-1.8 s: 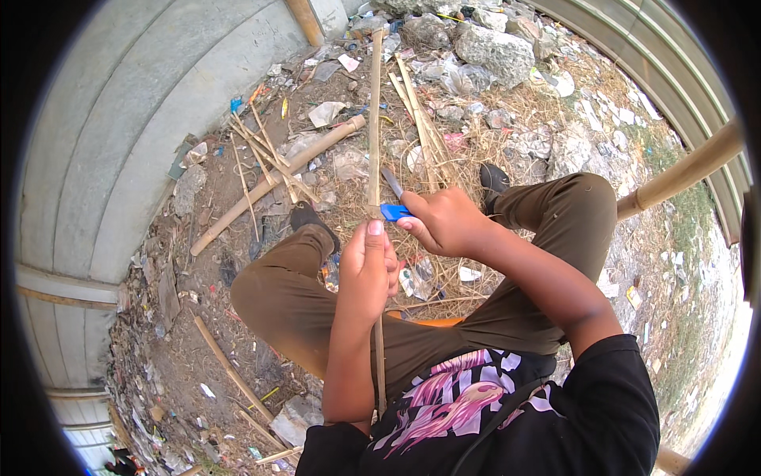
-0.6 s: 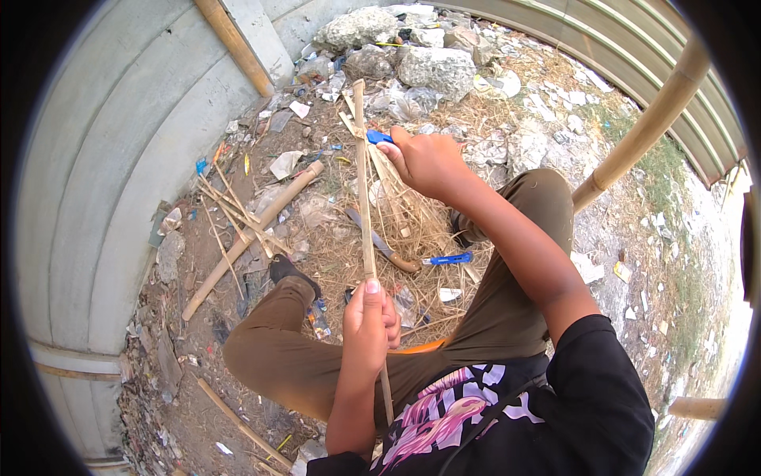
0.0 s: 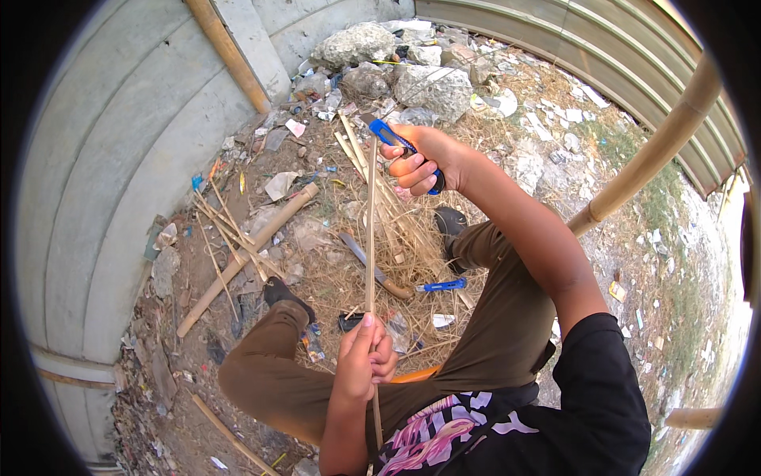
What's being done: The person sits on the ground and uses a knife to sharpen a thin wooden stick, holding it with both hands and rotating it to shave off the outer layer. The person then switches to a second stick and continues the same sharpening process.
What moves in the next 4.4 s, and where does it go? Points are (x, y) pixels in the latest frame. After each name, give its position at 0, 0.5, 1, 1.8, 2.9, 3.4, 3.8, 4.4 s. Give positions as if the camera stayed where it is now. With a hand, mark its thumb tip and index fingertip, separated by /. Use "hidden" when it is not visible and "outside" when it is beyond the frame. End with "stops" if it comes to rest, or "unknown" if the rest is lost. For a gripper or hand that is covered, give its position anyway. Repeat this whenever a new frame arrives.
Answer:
long thin bamboo strip: (370, 292) (333, 282) (320, 283) (357, 289) (344, 299) (353, 303) (361, 303) (362, 305)
blue utility knife: (402, 149) (357, 258) (351, 286) (441, 138) (372, 293) (367, 216) (379, 209) (384, 215)
left hand: (363, 313)/(374, 341) (327, 307)/(343, 337) (318, 313)/(337, 342) (350, 335)/(371, 358) (350, 320)/(363, 336) (359, 321)/(371, 335) (361, 325)/(374, 341) (363, 328)/(375, 345)
right hand: (389, 122)/(399, 151) (359, 268)/(374, 254) (352, 301)/(370, 272) (421, 140)/(435, 158) (363, 270)/(381, 275) (370, 203)/(382, 219) (376, 220)/(388, 226) (378, 224)/(392, 234)

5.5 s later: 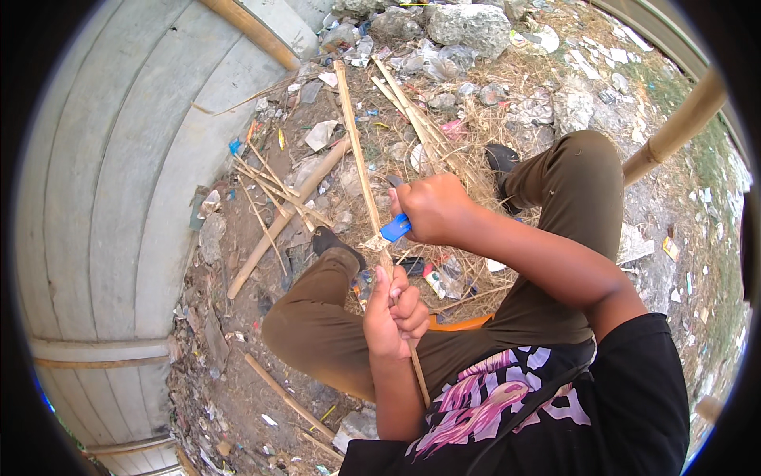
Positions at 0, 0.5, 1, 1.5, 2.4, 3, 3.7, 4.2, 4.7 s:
long thin bamboo strip: (380, 240) (376, 241) (375, 236) (373, 250) (328, 254) (324, 256) (288, 296) (251, 273) (254, 236)
blue utility knife: (401, 226) (399, 233) (402, 236) (425, 180) (493, 224) stops
machete with wooden handle: (396, 183) (396, 183) (396, 183) (396, 183) (412, 205) (412, 180) (390, 196) (443, 261) (369, 144)
left hand: (374, 268)/(393, 293) (370, 267)/(388, 289) (371, 265)/(391, 286) (378, 273)/(394, 289) (333, 255)/(327, 252) (378, 218)/(372, 218) (290, 324)/(247, 303) (225, 278)/(278, 257) (243, 228)/(281, 238)
right hand: (393, 201)/(414, 207) (397, 227)/(414, 225) (397, 217)/(415, 217) (414, 188)/(427, 193) (439, 229)/(445, 226) (399, 190)/(402, 200) (377, 187)/(369, 192) (429, 269)/(429, 266) (394, 227)/(405, 234)

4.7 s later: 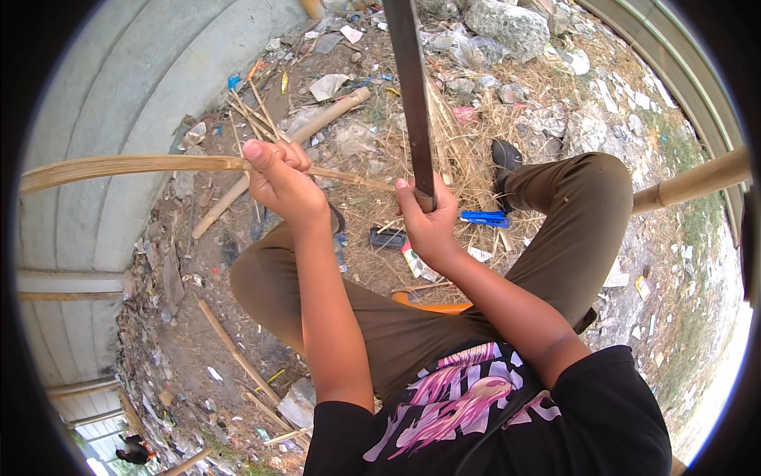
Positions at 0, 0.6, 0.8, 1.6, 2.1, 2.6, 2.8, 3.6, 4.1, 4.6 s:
long thin bamboo strip: (252, 164) (253, 187) (250, 190) (252, 194) (249, 192) (249, 205) (251, 195) (248, 195) (250, 182) (242, 186)
machete with wooden handle: (413, 95) (363, 137) (388, 194) (355, 128) (366, 126) (356, 135) (415, 123) (375, 182) (371, 169) (358, 131)
left hand: (244, 151)/(280, 173) (229, 184)/(273, 196) (228, 185)/(272, 196) (231, 188)/(272, 202) (229, 185)/(269, 199) (223, 198)/(266, 208) (227, 190)/(270, 203) (234, 184)/(276, 202) (236, 172)/(276, 191) (229, 174)/(270, 194)
right hand: (400, 192)/(409, 202) (393, 212)/(405, 221) (401, 225)/(410, 229) (390, 216)/(399, 217) (392, 213)/(401, 222) (391, 210)/(403, 218) (404, 203)/(418, 217) (400, 227)/(411, 238) (399, 223)/(408, 231) (396, 216)/(406, 224)

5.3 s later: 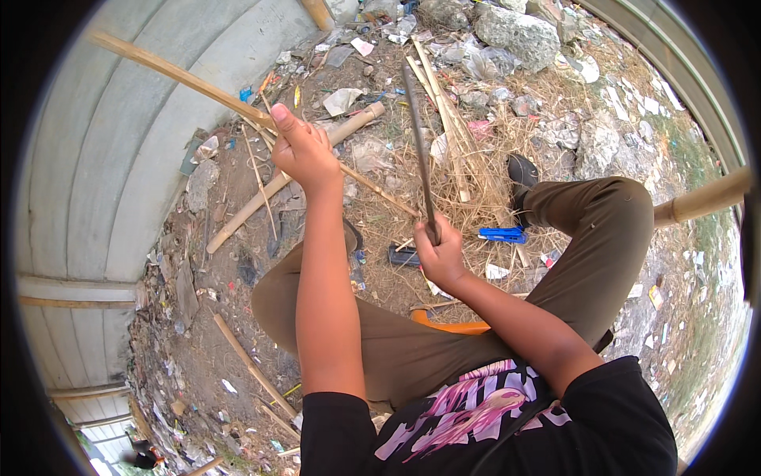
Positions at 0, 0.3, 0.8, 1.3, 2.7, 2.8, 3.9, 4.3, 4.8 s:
long thin bamboo strip: (276, 126) (275, 133) (259, 129) (252, 138) (247, 133) (249, 132) (248, 138) (261, 126) (269, 121)
machete with wooden handle: (419, 143) (386, 174) (408, 214) (420, 226) (389, 170) (390, 137) (441, 234) (454, 236) (454, 236)
left hand: (275, 107)/(301, 145) (274, 116)/(302, 153) (259, 118)/(286, 151) (250, 123)/(278, 154) (247, 122)/(278, 149) (246, 125)/(277, 152) (243, 127)/(273, 155) (253, 114)/(282, 145) (259, 109)/(291, 138)
right hand: (418, 234)/(426, 241) (413, 231)/(422, 238) (420, 246)/(430, 251) (425, 251)/(435, 258) (419, 226)/(431, 235) (415, 210)/(429, 223) (461, 261)/(467, 255) (418, 275)/(410, 263) (424, 282)/(417, 271)

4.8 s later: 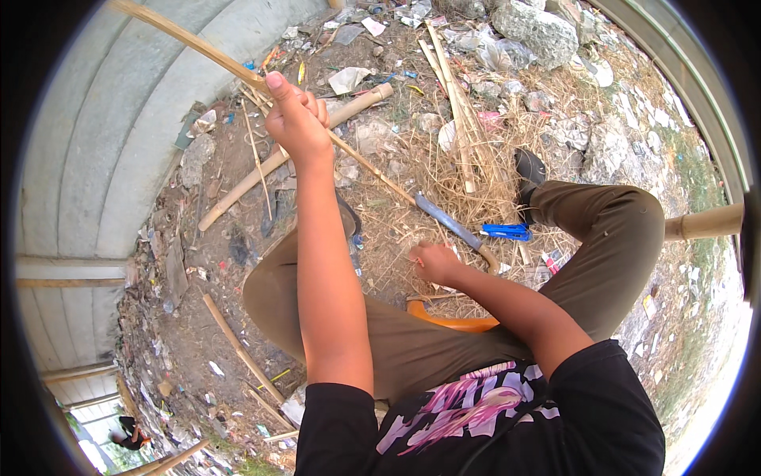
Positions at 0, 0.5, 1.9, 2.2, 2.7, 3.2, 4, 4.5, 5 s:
long thin bamboo strip: (274, 93) (270, 99) (265, 117) (260, 121) (248, 158) (290, 117) (262, 116) (256, 113) (253, 122)
machete with wooden handle: (455, 227) (448, 226) (436, 239) (444, 229) (438, 131) (429, 149) (472, 133) (486, 132) (454, 127)
left hand: (264, 78)/(296, 113) (268, 79)/(292, 119) (278, 90)/(284, 139) (293, 101)/(285, 141) (203, 151)/(285, 156) (237, 113)/(319, 133) (222, 112)/(293, 131) (222, 111)/(286, 131) (219, 113)/(277, 134)
right hand: (422, 273)/(416, 261) (475, 265)/(482, 261) (440, 261)/(445, 266) (447, 253)/(452, 261) (445, 197)/(453, 207) (436, 205)/(444, 220) (448, 212)/(453, 227) (440, 212)/(446, 231) (428, 218)/(436, 233)

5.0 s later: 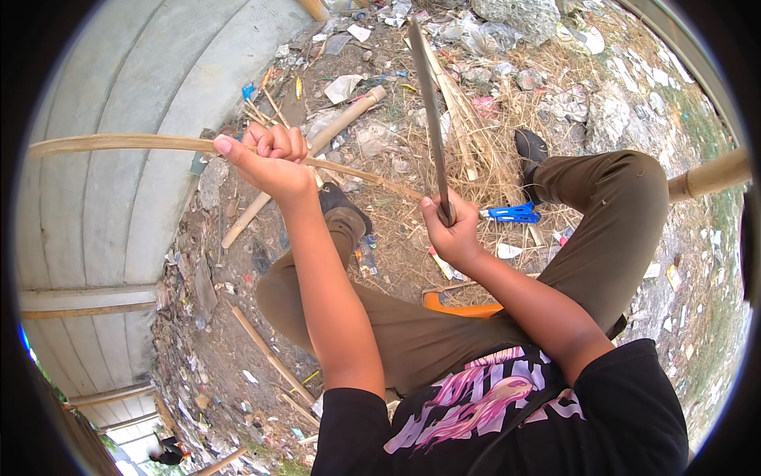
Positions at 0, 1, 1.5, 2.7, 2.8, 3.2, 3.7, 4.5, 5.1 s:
machete with wooden handle: (432, 119) (403, 125) (352, 112) (442, 221) (431, 215) (444, 227) (435, 225) (396, 166) (388, 161)
left hand: (207, 148)/(262, 155) (207, 143)/(254, 157) (204, 146)/(251, 159) (206, 134)/(251, 153) (205, 137)/(250, 156) (211, 128)/(252, 152) (216, 125)/(254, 152) stops
right hand: (420, 210)/(432, 224) (414, 212)/(425, 218) (411, 208)/(422, 215) (437, 241)/(446, 248) (436, 237)/(446, 245) (444, 245)/(453, 249) (439, 241)/(450, 247) (425, 226)/(436, 232) (428, 222)/(436, 225)

